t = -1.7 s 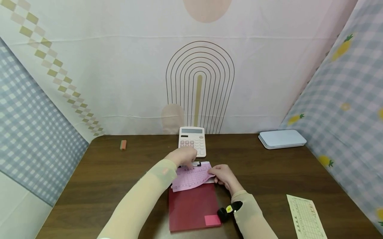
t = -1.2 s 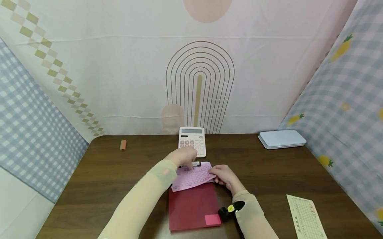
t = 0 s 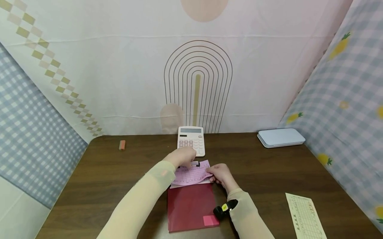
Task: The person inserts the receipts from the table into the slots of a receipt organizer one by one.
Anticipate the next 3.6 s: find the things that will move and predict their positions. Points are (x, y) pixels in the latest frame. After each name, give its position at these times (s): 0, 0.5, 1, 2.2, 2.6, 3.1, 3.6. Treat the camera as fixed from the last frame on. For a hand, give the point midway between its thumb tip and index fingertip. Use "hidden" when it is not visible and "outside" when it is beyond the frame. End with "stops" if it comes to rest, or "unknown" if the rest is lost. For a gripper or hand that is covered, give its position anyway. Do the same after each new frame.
right hand: (208, 171) (207, 171) (209, 171) (231, 177) (252, 181) (276, 186) (297, 193)

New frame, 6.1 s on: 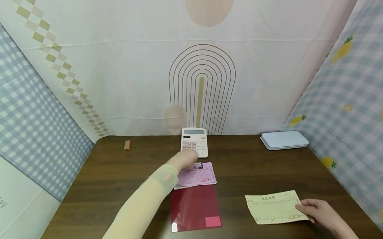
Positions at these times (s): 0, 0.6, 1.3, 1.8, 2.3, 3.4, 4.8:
yellow receipt: hidden (260, 194) (238, 188) (225, 186) (210, 187) (198, 183) (196, 179)

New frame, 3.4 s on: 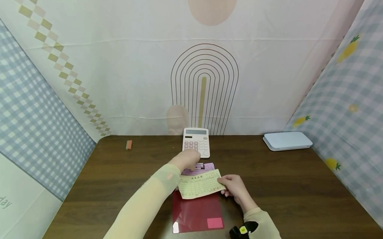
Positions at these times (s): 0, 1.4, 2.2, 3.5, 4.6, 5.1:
yellow receipt: (200, 185) (198, 181) (198, 180) (196, 176) stops
right hand: (219, 179) (215, 176) (214, 176) (214, 174) stops

